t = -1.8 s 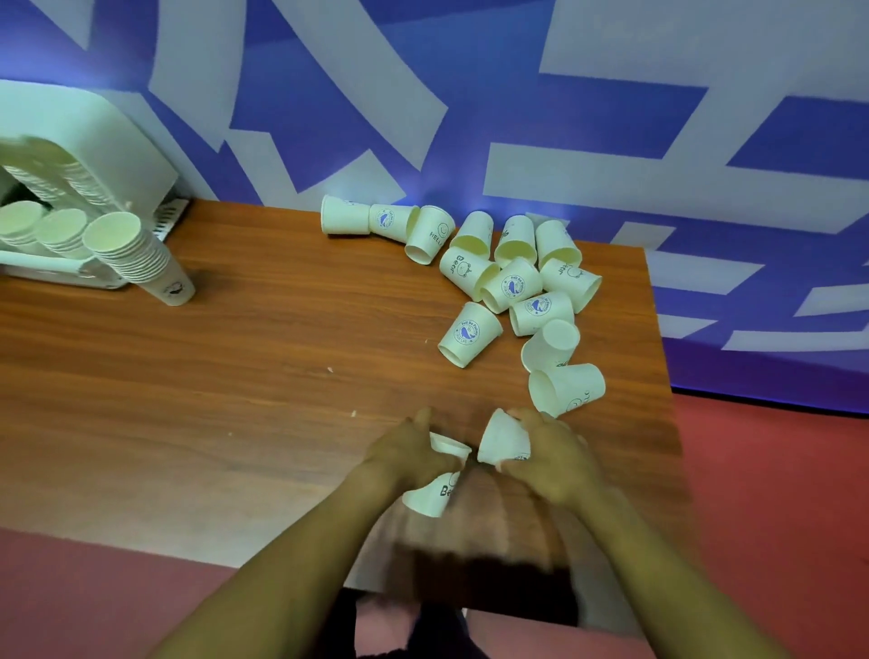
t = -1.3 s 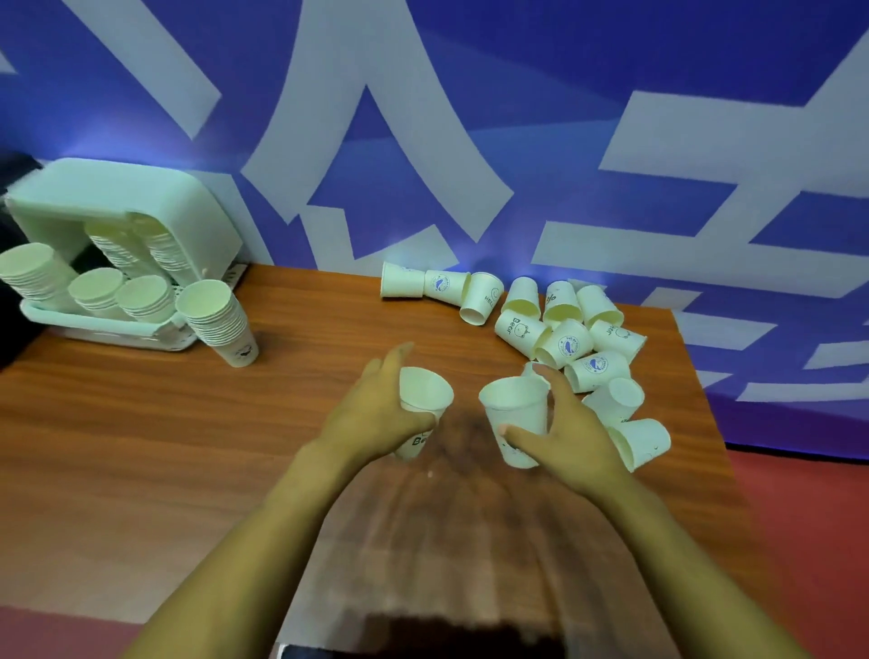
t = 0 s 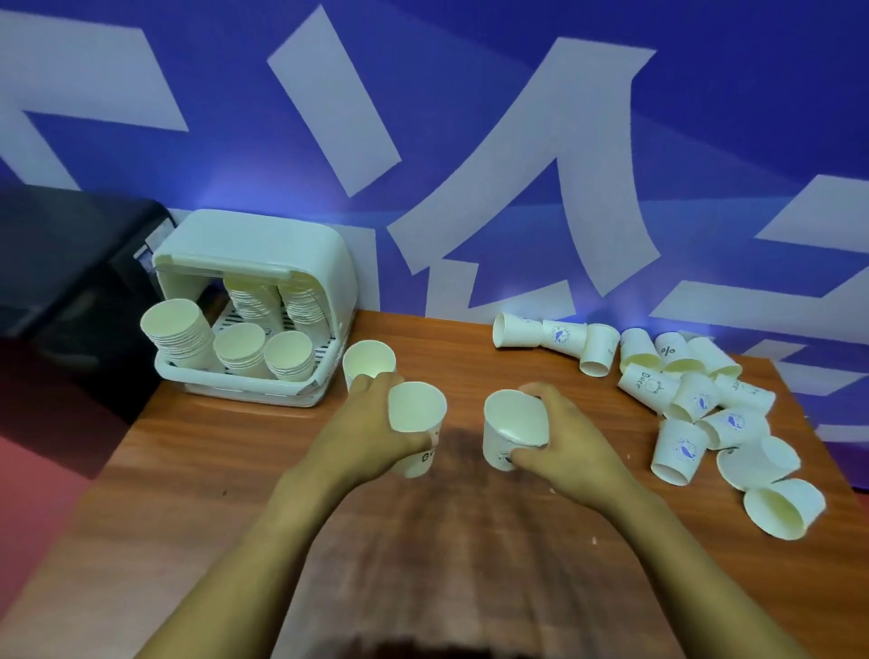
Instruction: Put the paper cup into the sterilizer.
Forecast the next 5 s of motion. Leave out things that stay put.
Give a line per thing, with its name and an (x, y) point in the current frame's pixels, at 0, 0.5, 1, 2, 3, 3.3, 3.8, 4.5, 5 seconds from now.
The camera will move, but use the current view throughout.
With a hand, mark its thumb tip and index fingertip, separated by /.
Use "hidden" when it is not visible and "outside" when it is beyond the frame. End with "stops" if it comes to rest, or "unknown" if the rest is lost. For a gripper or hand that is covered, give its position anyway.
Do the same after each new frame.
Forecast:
white paper cup with black lettering: (417, 424) (218, 363) (209, 312) (248, 344) stops
white paper cup with blue logo: (513, 427) (287, 374) (269, 321) (288, 351) stops
white paper cup with black lettering: (783, 508) (783, 508) (783, 508) (783, 508) (783, 508) (783, 508) (783, 508) (773, 510) (751, 518)
left hand: (436, 436)/(408, 379) (222, 383)/(212, 329) (222, 320)/(204, 270) (255, 355)/(244, 306) (352, 452)/(363, 418) (484, 492)/(483, 456) (579, 476)/(568, 449) (714, 475)/(682, 438) (726, 455)/(677, 417)
right hand: (507, 452)/(513, 390) (272, 396)/(296, 332) (255, 333)/(285, 281) (267, 363)/(305, 320) (404, 452)/(407, 426) (540, 487)/(538, 465) (647, 490)/(650, 482) (821, 519)/(781, 476) (833, 569)/(774, 504)

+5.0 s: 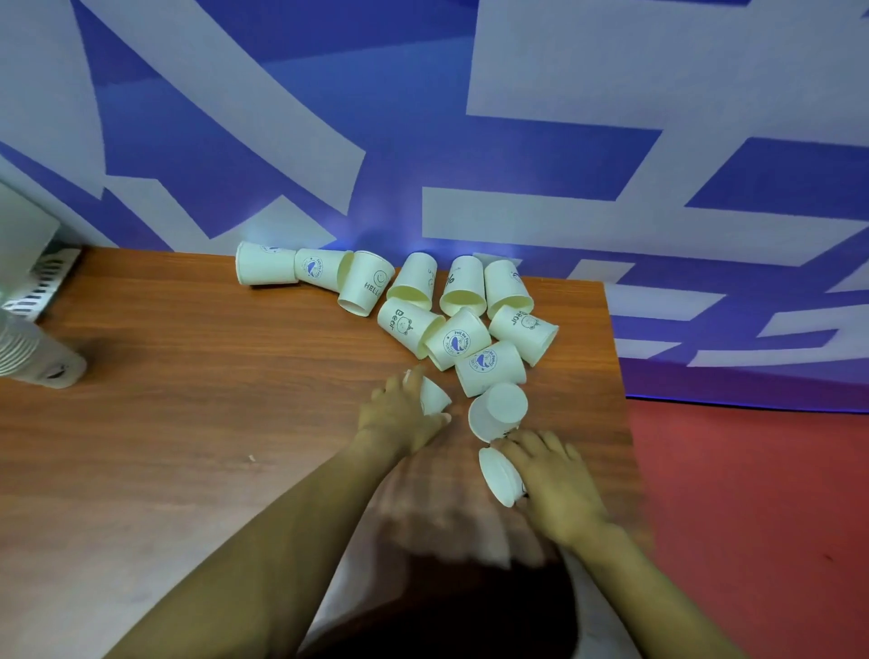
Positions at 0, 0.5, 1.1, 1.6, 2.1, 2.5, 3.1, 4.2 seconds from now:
white paper cup with blue logo: (429, 397) (398, 418) (246, 441) (97, 429) outside outside outside outside
white paper cup with black lettering: (508, 474) (493, 477) (342, 451) (145, 450) (17, 456) outside outside outside
left hand: (450, 412)/(418, 366) (403, 435)/(383, 367) (216, 496)/(198, 421) (14, 481)/(24, 392) outside outside outside outside
right hand: (532, 543)/(500, 467) (494, 514)/(490, 440) (311, 491)/(342, 400) (86, 496)/(152, 403) outside/(38, 414) outside outside outside

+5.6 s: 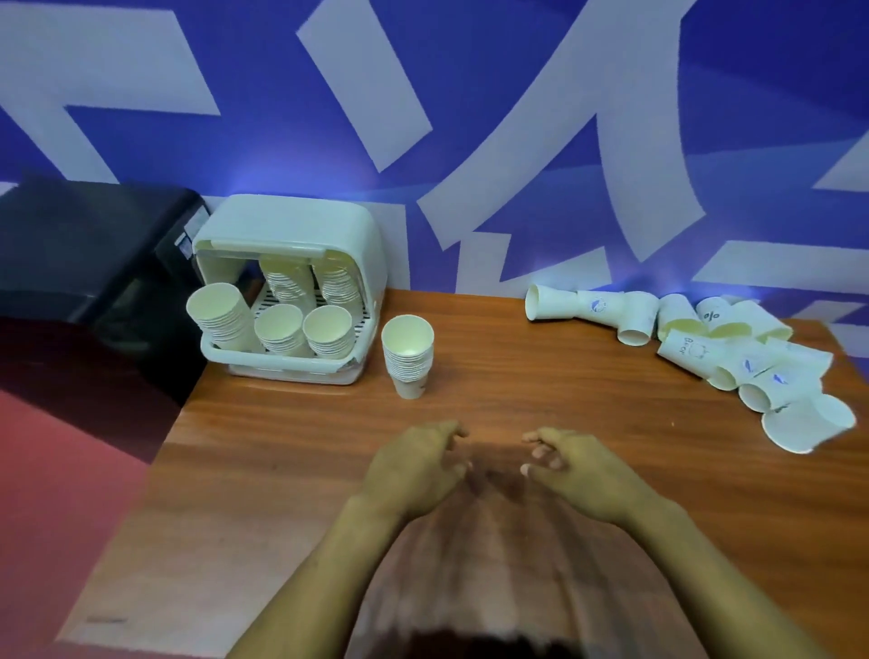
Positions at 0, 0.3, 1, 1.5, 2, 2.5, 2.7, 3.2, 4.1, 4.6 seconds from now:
white paper cup with blue logo: (779, 387) (779, 387) (779, 387) (779, 387) (797, 386) (793, 388) (795, 385) (787, 389) (470, 392) (400, 367)
white paper cup with percent sign: (808, 423) (808, 423) (808, 423) (808, 423) (804, 427) (818, 434) (844, 432) (822, 392) (589, 388) (523, 369)
left hand: (471, 461)/(472, 429) (523, 465)/(519, 434) (677, 433)/(659, 408) (822, 417)/(800, 384) (807, 388)/(789, 359) (817, 401)/(776, 362) (818, 393)/(768, 358) (825, 414)/(781, 361) (477, 418)/(457, 354) (412, 389)/(388, 320)
right hand: (520, 468)/(518, 438) (575, 470)/(567, 444) (745, 455)/(727, 427) (856, 408)/(840, 379) (826, 429)/(807, 390) (840, 436)/(820, 396) outside/(861, 406) (859, 423)/(840, 365) (589, 429)/(599, 338) (515, 401)/(530, 321)

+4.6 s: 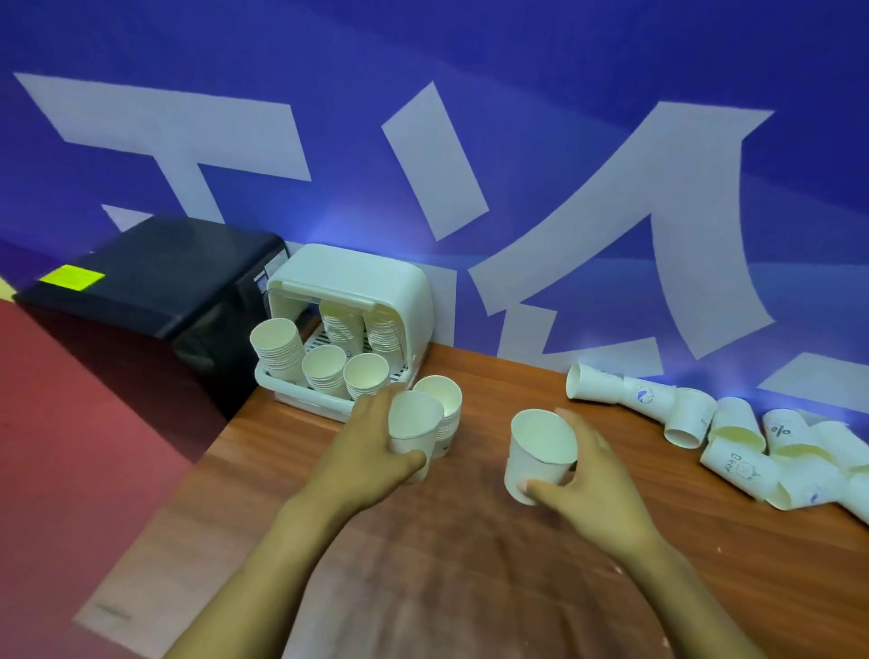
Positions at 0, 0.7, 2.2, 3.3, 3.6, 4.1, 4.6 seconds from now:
white paper cup with blue logo: (414, 429) (266, 359) (328, 362) stops
white paper cup with percent sign: (539, 454) (357, 381) (363, 373) stops
left hand: (420, 455)/(411, 383) (263, 383)/(262, 331) (328, 377)/(330, 330) (490, 495)/(497, 462) (558, 542)/(560, 509) (684, 516)/(678, 486) (790, 512)/(778, 472)
right hand: (523, 488)/(552, 406) (342, 409)/(368, 343) (343, 387)/(387, 339) (565, 525)/(573, 486) (645, 556)/(645, 516) (760, 549)/(758, 508) (860, 541)/(841, 489)

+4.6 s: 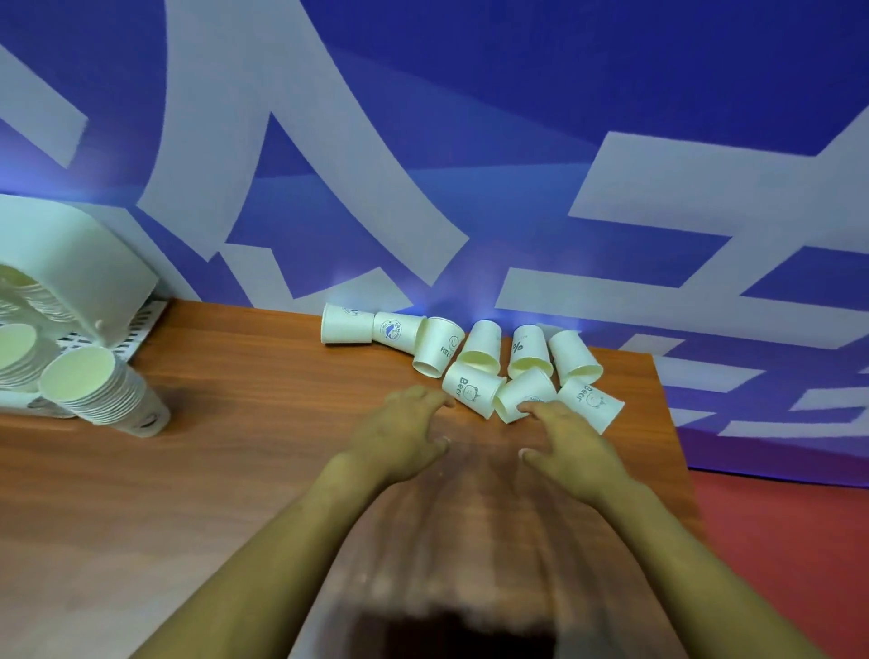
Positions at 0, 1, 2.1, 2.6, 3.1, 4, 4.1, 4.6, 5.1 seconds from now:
white paper cup with Dear print: (472, 389) (480, 397) (271, 434) (33, 441) (0, 450) outside outside outside outside
white paper cup with blue logo: (524, 394) (518, 400) (378, 445) (160, 471) (116, 454) outside outside outside (6, 351)
left hand: (450, 437)/(455, 396) (482, 399)/(501, 368) (280, 463)/(272, 373) (24, 481)/(39, 381) outside/(6, 382) outside outside outside outside
right hand: (517, 450)/(518, 402) (550, 405)/(520, 371) (373, 473)/(390, 381) (134, 486)/(171, 402) (73, 457)/(122, 383) outside outside outside/(0, 315) outside

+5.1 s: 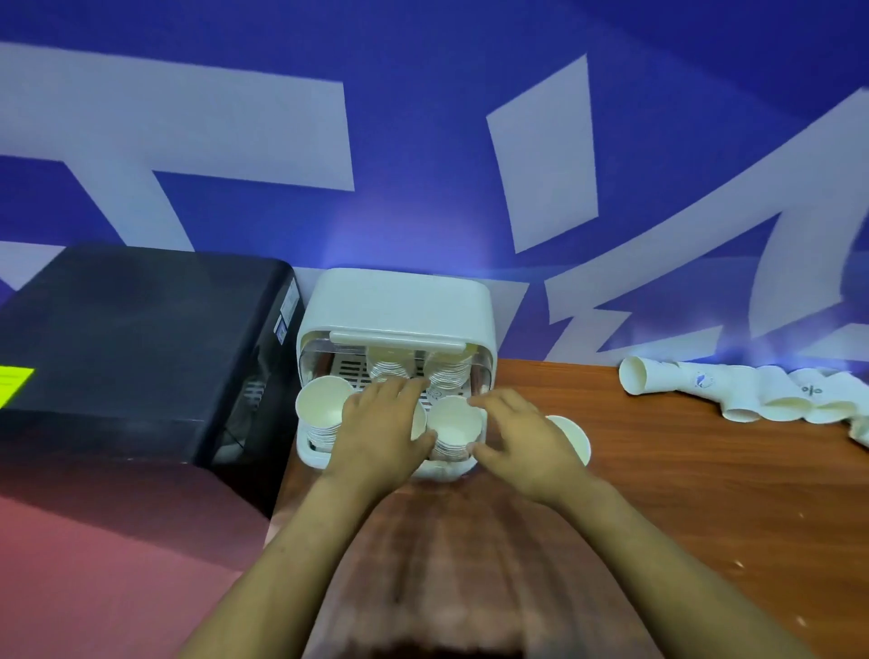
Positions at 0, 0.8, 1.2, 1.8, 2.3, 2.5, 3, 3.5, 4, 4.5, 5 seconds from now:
white paper cup with blue logo: (649, 376) (649, 376) (649, 376) (652, 377) (644, 383) (654, 383) (707, 436) (683, 458) (460, 424) (401, 395) (409, 419)
white paper cup with blue logo: (703, 382) (703, 382) (703, 382) (704, 379) (699, 381) (717, 380) (782, 407) (763, 422) (572, 439) (471, 401) (451, 419)
left hand: (436, 420)/(428, 368) (741, 491)/(722, 455) (766, 452)/(745, 414) (666, 391)/(655, 348) (652, 386)/(641, 357) (673, 391)/(655, 353) (775, 456)/(736, 391) (745, 485)/(728, 420) (486, 450)/(473, 386) (414, 410)/(405, 354) (424, 432)/(413, 379)
right hand: (467, 442)/(464, 394) (762, 489)/(742, 460) (807, 459)/(781, 424) (723, 393)/(719, 357) (724, 388)/(712, 354) (741, 390)/(731, 353) (803, 435)/(821, 389) (781, 439)/(773, 374) (566, 449)/(571, 379) (459, 409)/(465, 352) (439, 431)/(444, 379)

